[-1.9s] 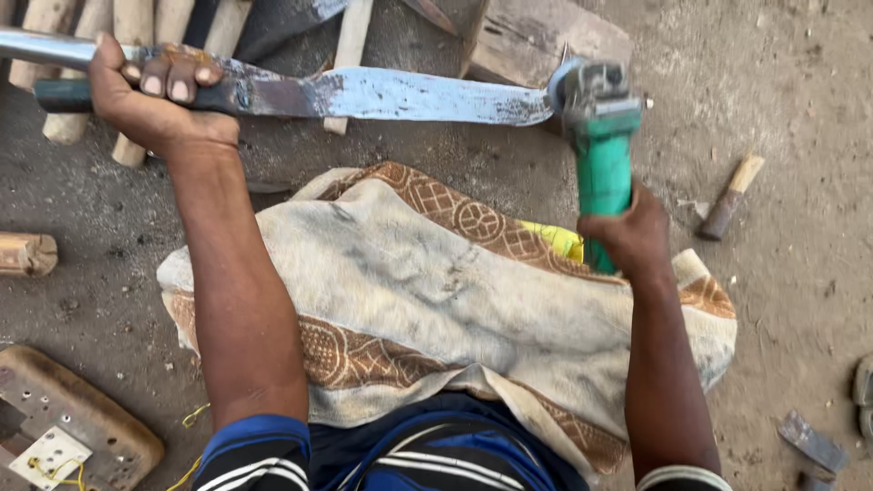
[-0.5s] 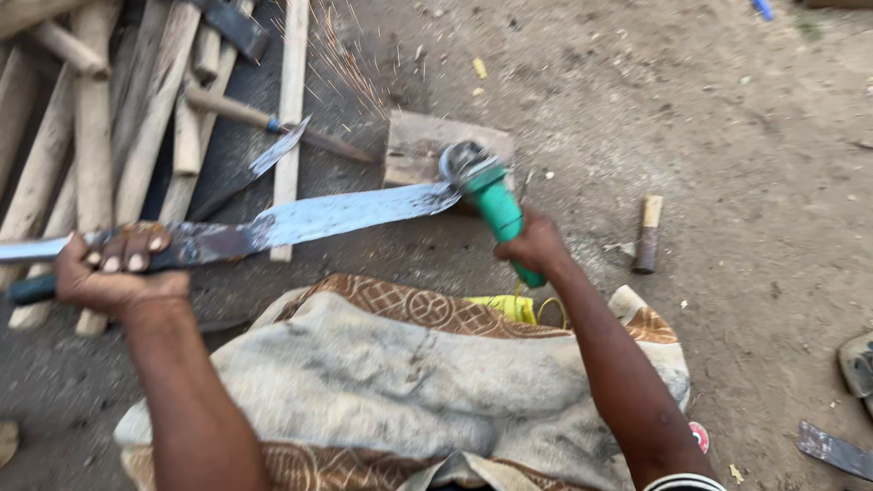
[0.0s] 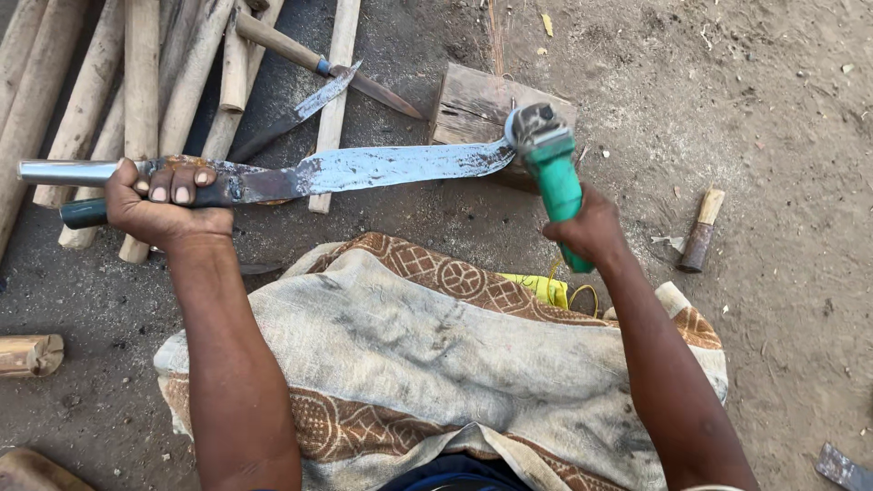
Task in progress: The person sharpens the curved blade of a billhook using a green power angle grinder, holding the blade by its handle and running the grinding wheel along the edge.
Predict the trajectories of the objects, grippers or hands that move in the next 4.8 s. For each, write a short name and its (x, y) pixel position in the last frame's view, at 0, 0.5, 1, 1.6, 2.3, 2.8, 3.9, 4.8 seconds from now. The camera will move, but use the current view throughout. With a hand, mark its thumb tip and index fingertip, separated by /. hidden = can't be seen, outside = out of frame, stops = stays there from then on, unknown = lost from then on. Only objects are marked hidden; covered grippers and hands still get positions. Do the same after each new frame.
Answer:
green angle grinder: (557, 180) (553, 155) (530, 196) (487, 236) (552, 193) (491, 183) (526, 145) (544, 173)
long shiny billhook with dark handle: (307, 177) (307, 152) (302, 163) (310, 159) (297, 146) (301, 141) (297, 141) (293, 144)
left hand: (121, 152)/(135, 176) (128, 151)/(138, 176) (134, 145)/(142, 165) (126, 148)/(145, 167) (124, 145)/(148, 164) (137, 139)/(154, 161) (136, 151)/(159, 177) (119, 134)/(142, 156)
right hand: (549, 219)/(568, 184) (536, 228)/(563, 191) (524, 240)/(546, 199) (491, 273)/(500, 238) (532, 251)/(549, 222) (502, 249)/(516, 212) (523, 217)/(541, 183) (536, 212)/(545, 187)

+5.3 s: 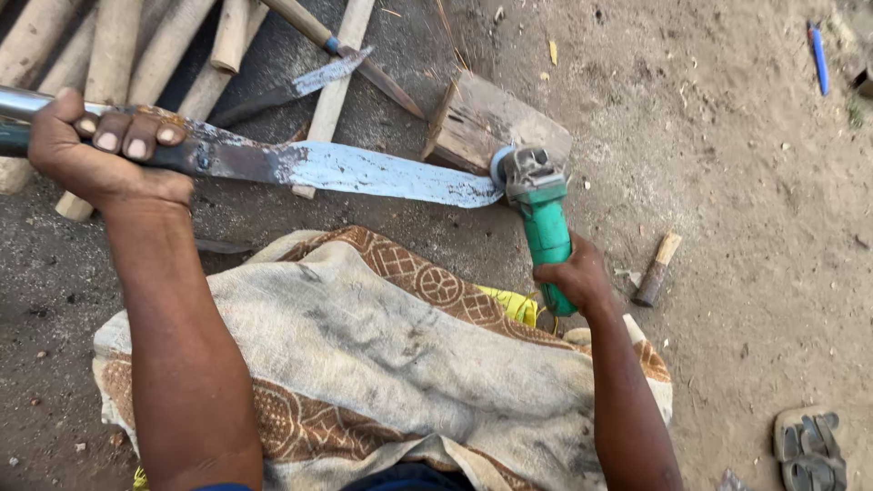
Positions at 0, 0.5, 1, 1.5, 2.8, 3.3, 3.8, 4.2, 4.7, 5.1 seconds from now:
green angle grinder: (543, 225) (555, 184) (553, 224) (522, 238) (515, 186) (539, 174) (526, 188) (527, 158) (515, 185) (469, 178)
long shiny billhook with dark handle: (280, 164) (286, 164) (295, 170) (294, 161) (308, 147) (302, 147) (302, 149) (295, 131) (301, 158) (294, 151)
left hand: (64, 100)/(88, 138) (86, 116)/(105, 161) (90, 109)/(109, 124) (93, 117)/(107, 130) (101, 121)/(115, 153) (88, 117)/(111, 144) (83, 108)/(103, 131) (87, 119)/(108, 155) (97, 127)/(122, 154) (88, 127)/(108, 160)
right hand: (538, 259)/(551, 226) (545, 252)/(562, 225) (545, 253)/(561, 226) (518, 282)/(539, 247) (499, 254)/(527, 229) (517, 224)/(528, 204) (512, 227)/(529, 189) (508, 221)/(529, 194) (498, 222)/(510, 196) (480, 232)/(491, 200)

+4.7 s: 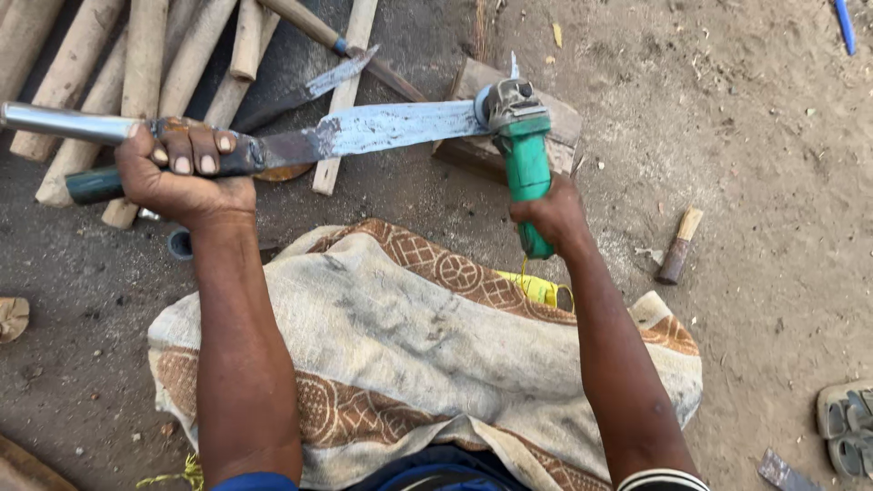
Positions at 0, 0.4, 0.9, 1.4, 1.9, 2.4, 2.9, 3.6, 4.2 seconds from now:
green angle grinder: (527, 161) (480, 157) (600, 190) (690, 253) (623, 250) (559, 212) (501, 237) (531, 211) (517, 218)
long shiny billhook with dark handle: (316, 142) (309, 135) (319, 139) (523, 344) (449, 313) (425, 234) (414, 215) (422, 203) (402, 205)
left hand: (135, 119)/(158, 143) (127, 118)/(145, 147) (112, 137)/(156, 143) (449, 446)/(474, 395) (394, 429)/(370, 392) (312, 315)/(294, 319) (308, 293)/(304, 293) (302, 294)/(300, 293) (312, 281)/(299, 286)
right hand: (511, 199)/(523, 173) (493, 209)/(503, 178) (573, 234)/(580, 215) (648, 286)/(651, 257) (601, 308)/(609, 273) (550, 277)/(558, 227) (524, 299)/(530, 227) (536, 286)/(545, 231) (530, 280)/(538, 223)

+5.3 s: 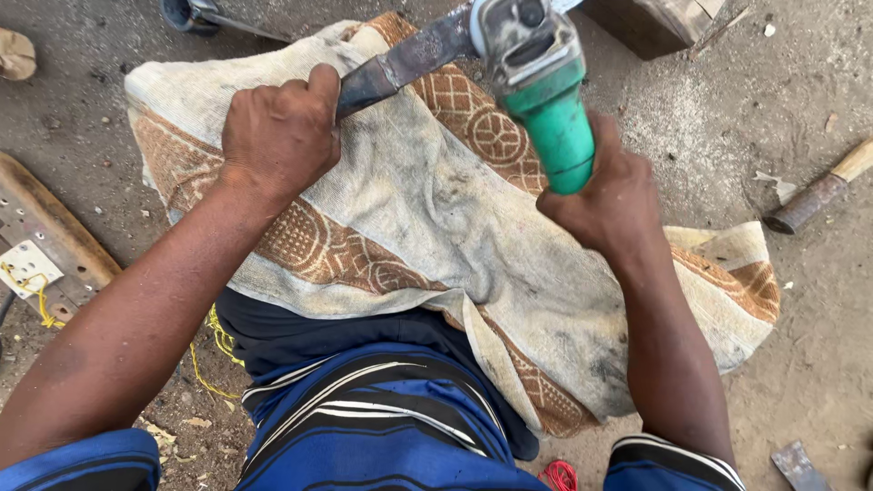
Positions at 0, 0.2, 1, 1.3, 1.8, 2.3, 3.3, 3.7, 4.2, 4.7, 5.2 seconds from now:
green angle grinder: (548, 109) (626, 82) (600, 21) (524, 72) (527, 53) (510, 89) (541, 46) (582, 50) (639, 72) (559, 41) (631, 46)
long shiny billhook with dark handle: (436, 44) (468, 39) (465, 7) outside outside outside outside (467, 21) (483, 47) (463, 4) outside
left hand: (318, 100)/(314, 109) (326, 95)/(309, 108) (326, 86)/(309, 98) (326, 93)/(309, 102) (326, 95)/(311, 98) (329, 100)/(315, 104) (320, 108)/(311, 110) (316, 101)/(308, 107) (307, 115)/(302, 120) (302, 120)/(294, 106) (295, 128)/(276, 105)
right hand: (569, 196)/(605, 124) (569, 172)/(618, 105) (544, 143)/(599, 82) (530, 166)/(570, 80) (533, 157)/(574, 90) (527, 180)/(564, 116) (550, 152)/(598, 93) (550, 151)/(593, 96) (568, 153)/(640, 85) (565, 149)/(601, 74) (593, 141)/(634, 56)

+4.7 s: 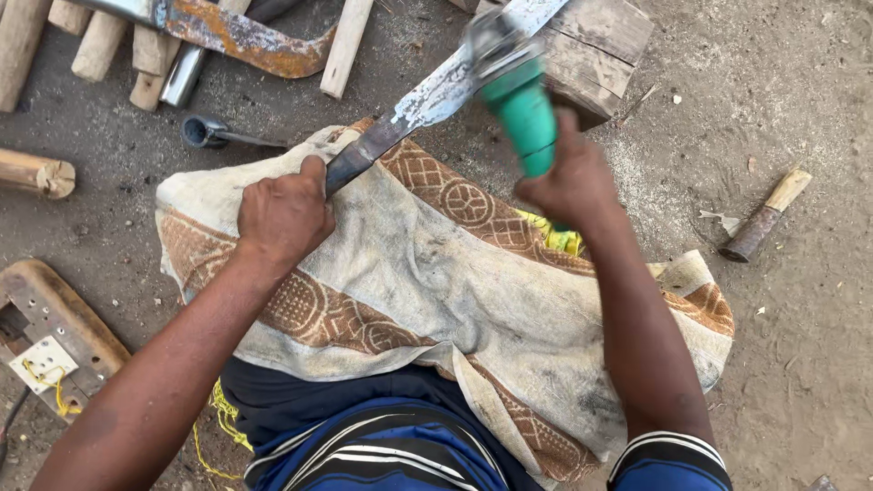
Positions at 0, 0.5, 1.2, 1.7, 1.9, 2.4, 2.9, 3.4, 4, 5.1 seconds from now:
green angle grinder: (520, 112) (576, 112) (526, 145) (510, 149) (525, 136) (508, 152) (552, 111) (471, 149) (441, 122) hidden
long shiny billhook with dark handle: (439, 93) (433, 88) (416, 103) (411, 100) (413, 100) (403, 103) (418, 101) (398, 107) (406, 32) outside
left hand: (315, 192)/(309, 181) (310, 198)/(295, 181) (298, 199)/(289, 192) (303, 199)/(290, 183) (303, 198)/(289, 185) (300, 202)/(286, 185) (302, 212)/(285, 195) (291, 199)/(288, 213) (287, 193)/(278, 203) outside
right hand: (537, 196)/(559, 134) (558, 187)/(581, 118) (530, 218)/(547, 140) (521, 228)/(537, 152) (519, 223)/(542, 134) (525, 227)/(533, 154) (547, 194)/(569, 127) (508, 214)/(523, 143) (491, 210)/(503, 133) (480, 115)/(490, 86)

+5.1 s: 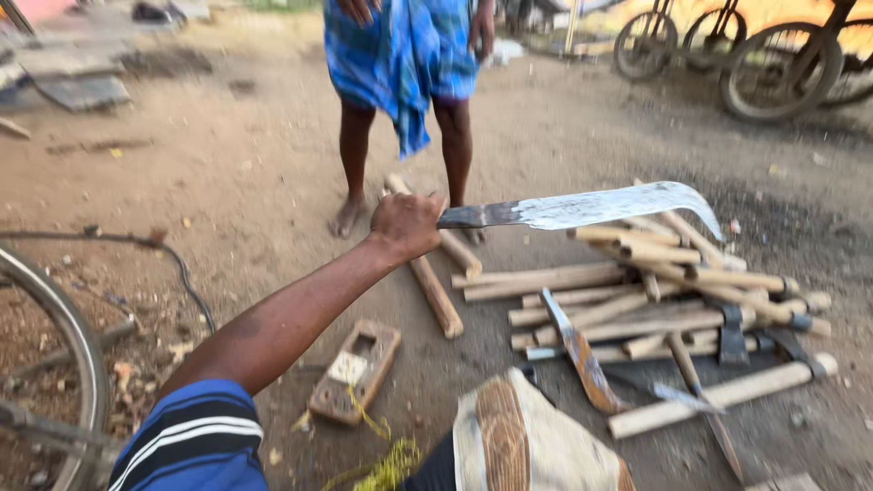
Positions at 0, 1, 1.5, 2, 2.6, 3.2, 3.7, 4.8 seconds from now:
long shiny billhook with dark handle: (559, 211) (515, 93) (413, 121) hidden hidden hidden hidden hidden
rusty billhook with silver handle: (581, 355) (581, 355) (581, 355) (581, 355) (565, 297) (710, 381) outside outside
left hand: (428, 224)/(431, 220) (406, 75)/(394, 74) (381, 109)/(377, 81) (493, 245)/(492, 252) (514, 267)/(517, 259) (627, 363)/(616, 341) (665, 454)/(660, 437) (661, 449)/(663, 449)

